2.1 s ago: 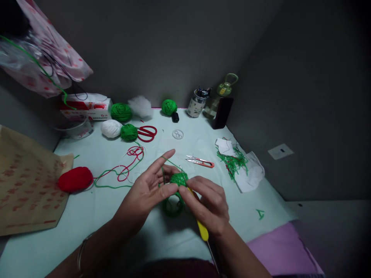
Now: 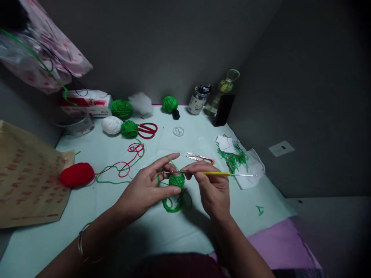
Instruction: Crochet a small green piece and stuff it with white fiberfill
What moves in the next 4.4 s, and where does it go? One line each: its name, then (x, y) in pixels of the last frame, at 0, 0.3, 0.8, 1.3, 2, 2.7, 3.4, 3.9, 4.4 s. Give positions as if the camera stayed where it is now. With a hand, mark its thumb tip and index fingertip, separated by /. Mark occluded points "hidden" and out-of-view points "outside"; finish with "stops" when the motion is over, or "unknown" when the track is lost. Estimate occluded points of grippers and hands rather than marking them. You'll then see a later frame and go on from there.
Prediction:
yellow-handled crochet hook: (213, 174) (215, 165) (218, 170) (208, 192) (218, 169) (196, 216) (220, 169) (220, 169) (213, 169)
left hand: (182, 190)/(178, 155) (182, 190)/(179, 157) (179, 192)/(182, 160) (178, 189)/(179, 162) (180, 192)/(181, 162) (181, 177)/(178, 156) (175, 188)/(183, 162) (178, 188)/(187, 165) (184, 193)/(183, 160)
right hand: (196, 173)/(190, 172) (201, 169)/(193, 171) (196, 177)/(188, 181) (187, 190)/(176, 193) (200, 176)/(192, 179) (184, 186)/(175, 187) (204, 173)/(198, 174) (208, 173)/(202, 176) (199, 174)/(192, 173)

